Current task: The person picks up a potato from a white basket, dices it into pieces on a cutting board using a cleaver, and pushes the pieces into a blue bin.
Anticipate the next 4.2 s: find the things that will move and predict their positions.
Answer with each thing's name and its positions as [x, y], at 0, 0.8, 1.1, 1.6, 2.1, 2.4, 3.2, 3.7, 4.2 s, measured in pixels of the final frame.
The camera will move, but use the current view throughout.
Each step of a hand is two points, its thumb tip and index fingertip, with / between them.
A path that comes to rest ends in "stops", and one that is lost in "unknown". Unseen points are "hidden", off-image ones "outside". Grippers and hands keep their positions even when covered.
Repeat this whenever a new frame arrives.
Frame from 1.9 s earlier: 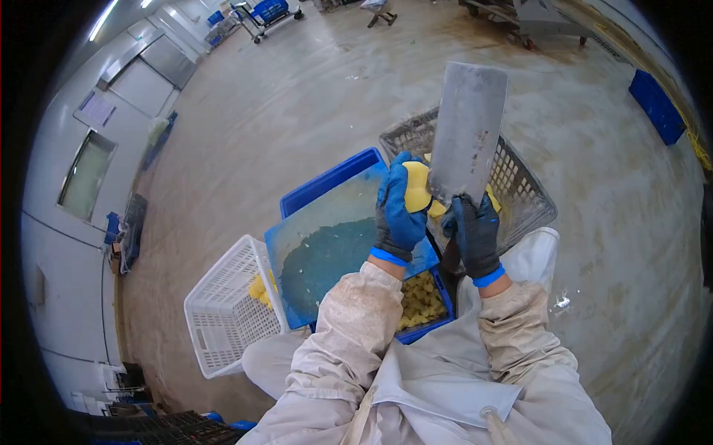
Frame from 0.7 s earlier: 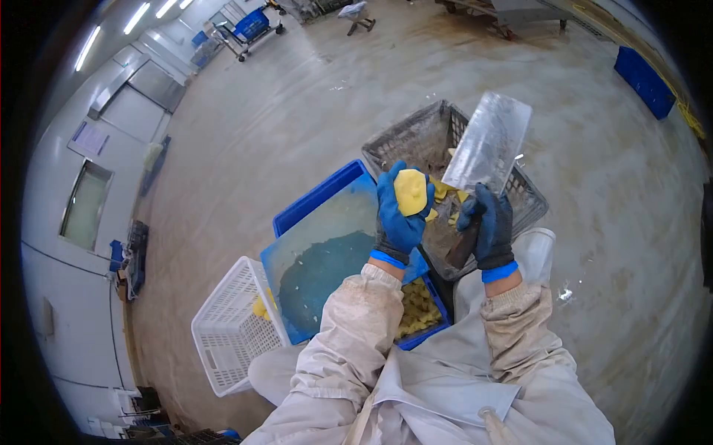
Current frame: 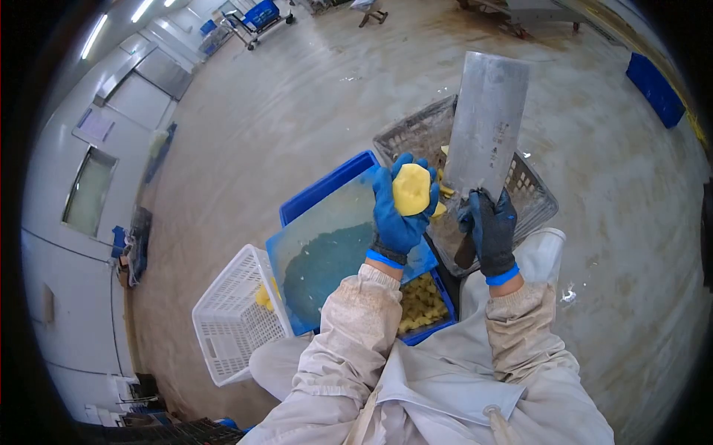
steel cleaver: [485, 136] [457, 149] [473, 158] [467, 146] [460, 163] [393, 196] [336, 284] [329, 285] [330, 285]
peeled potato piece: [411, 189] [419, 194] [428, 181] [420, 192] [348, 241] [325, 289] [331, 284] stops
left hand: [382, 171]/[408, 158] [430, 184]/[431, 164] [444, 177]/[433, 158] [395, 167]/[424, 164] [359, 247]/[356, 227] [328, 302]/[322, 275] [329, 293]/[318, 285] [326, 294]/[318, 289] [327, 294]/[315, 280]
right hand: [474, 192]/[472, 185] [452, 196]/[453, 193] [471, 188]/[465, 192] [473, 184]/[468, 182] [464, 198]/[467, 198] [418, 233]/[418, 229] [365, 299]/[374, 290] [361, 299]/[369, 292] [361, 298]/[367, 292]

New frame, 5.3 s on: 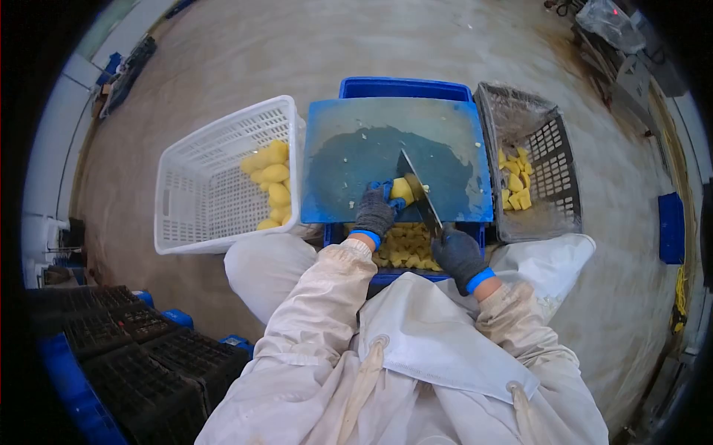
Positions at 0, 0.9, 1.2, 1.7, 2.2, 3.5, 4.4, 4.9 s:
steel cleaver: [420, 196] [450, 193] [485, 184] [450, 168] [449, 168] [431, 182] [411, 154] [401, 156]
left hand: [400, 202]/[389, 182] [407, 191]/[397, 161] [425, 241]/[426, 218] [267, 182]/[264, 187] [284, 192]/[271, 191] [404, 166]/[397, 158] [394, 173]/[389, 160] [399, 188]/[386, 173]
right hand: [434, 241]/[443, 237] [454, 248]/[456, 239] [488, 231]/[486, 222] [460, 210]/[462, 201] [459, 207]/[458, 205] [438, 232]/[441, 229] [418, 201]/[425, 201] [407, 198]/[416, 195]

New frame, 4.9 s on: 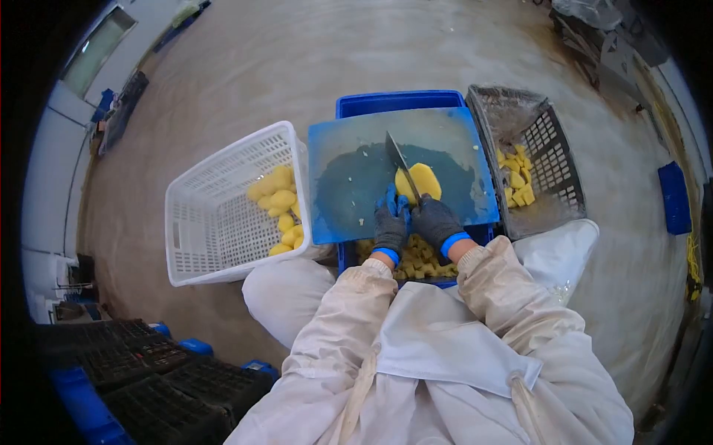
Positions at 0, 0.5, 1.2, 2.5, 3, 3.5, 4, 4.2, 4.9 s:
steel cleaver: [403, 169] [408, 186] [380, 183] [416, 194] [400, 189] [385, 196] [493, 192] [496, 189] [424, 200]
peeled yellow potato: [407, 185] [380, 195] [375, 199] [390, 198] [390, 199] [394, 197] hidden hidden hidden
peeled potato half: [426, 182] [426, 182] [426, 182] [426, 182] [426, 182] [426, 182] [426, 182] [432, 180] [401, 199]
left hand: [405, 201]/[390, 187] [385, 204]/[373, 184] [370, 205]/[361, 195] [390, 213]/[373, 184] [382, 208]/[371, 193] [380, 209]/[371, 194] [432, 250]/[429, 221] [460, 226]/[456, 195] [396, 207]/[380, 192]
right hand: [414, 209]/[422, 206] [420, 233]/[424, 226] [398, 226]/[408, 224] [440, 237]/[443, 228] [423, 231]/[430, 226] [406, 241]/[412, 237] [493, 234]/[493, 227] [494, 233]/[492, 233] [450, 239]/[453, 234]

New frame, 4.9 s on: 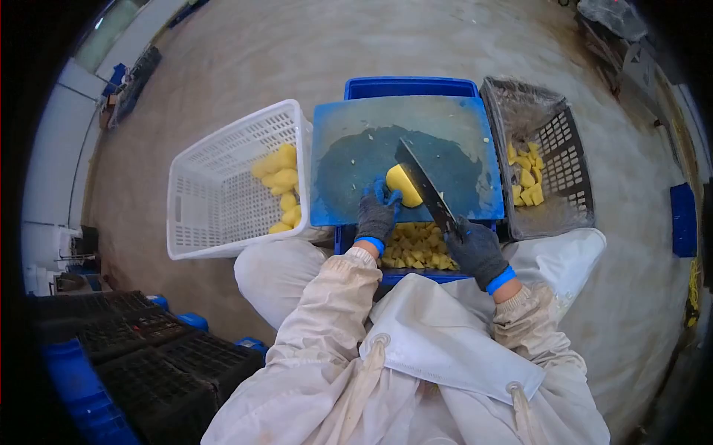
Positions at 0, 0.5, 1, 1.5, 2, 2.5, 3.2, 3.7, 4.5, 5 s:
steel cleaver: [426, 189] [416, 179] [414, 190] [453, 174] [441, 189] [427, 180] [416, 181] [402, 190] [445, 218] [455, 165]
peeled potato half: [404, 186] [407, 187] [409, 185] [412, 189] [418, 187] [415, 188] [416, 186] [419, 186] hidden hidden
left hand: [397, 194]/[382, 177] [400, 194]/[385, 180] [397, 192]/[382, 179] [397, 191]/[419, 157] [416, 204]/[400, 171] [408, 204]/[394, 179] [403, 200]/[393, 178] [400, 204]/[392, 183] [348, 211]/[357, 203] [296, 220]/[295, 214]
right hand: [449, 233]/[454, 227] [445, 219]/[451, 216] [446, 231]/[453, 230] [463, 229]/[466, 221] [458, 239]/[463, 231] [442, 223]/[450, 223] [429, 225]/[437, 221] [417, 243]/[423, 239] [489, 222]/[482, 215] [482, 190]/[483, 187]

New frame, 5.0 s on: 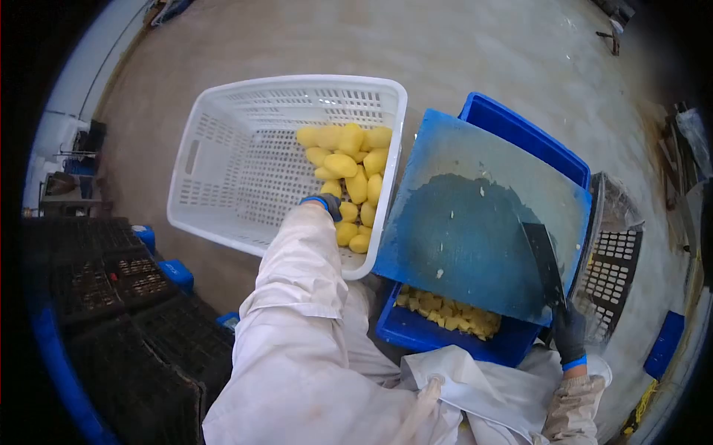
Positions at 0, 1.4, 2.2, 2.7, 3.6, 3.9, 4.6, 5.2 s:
steel cleaver: [545, 265] [545, 269] [544, 264] [542, 301] [535, 317] [531, 320] [529, 308] [535, 309]
large peeled potato with dark core: hidden [338, 212] [360, 214] [489, 263] [494, 271] [496, 272] stops
left hand: [336, 220]/[336, 210] [354, 235]/[355, 219] [347, 198]/[362, 191] [505, 244]/[491, 228] [499, 246]/[488, 233] [497, 246]/[495, 230] stops
right hand: [557, 309]/[557, 302] [558, 308]/[558, 303] [559, 306]/[559, 300] [528, 345]/[522, 338] [510, 368]/[522, 353] [510, 371]/[518, 360] [510, 365]/[516, 356] [514, 366]/[520, 360]

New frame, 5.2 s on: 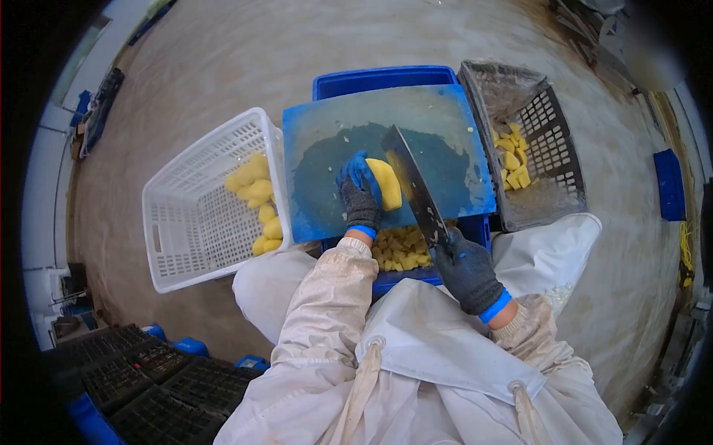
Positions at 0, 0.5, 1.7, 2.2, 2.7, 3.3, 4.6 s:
steel cleaver: [416, 188] [407, 190] [396, 190] [447, 204] [424, 216] [387, 205] [402, 188]
large peeled potato with dark core: [383, 184] [384, 183] [364, 201] [356, 195] [371, 208] [366, 209] [354, 209]
left hand: [365, 163]/[364, 154] [372, 163]/[365, 154] [337, 187]/[341, 181] [345, 202]/[338, 188] [363, 212]/[351, 189] [361, 209]/[344, 196] [345, 217]/[349, 215]
right hand: [436, 249]/[441, 241] [430, 247]/[439, 240] [415, 250]/[422, 234] [460, 260]/[464, 255] [443, 268]/[448, 261] [420, 252]/[425, 243] [425, 243]/[429, 231]

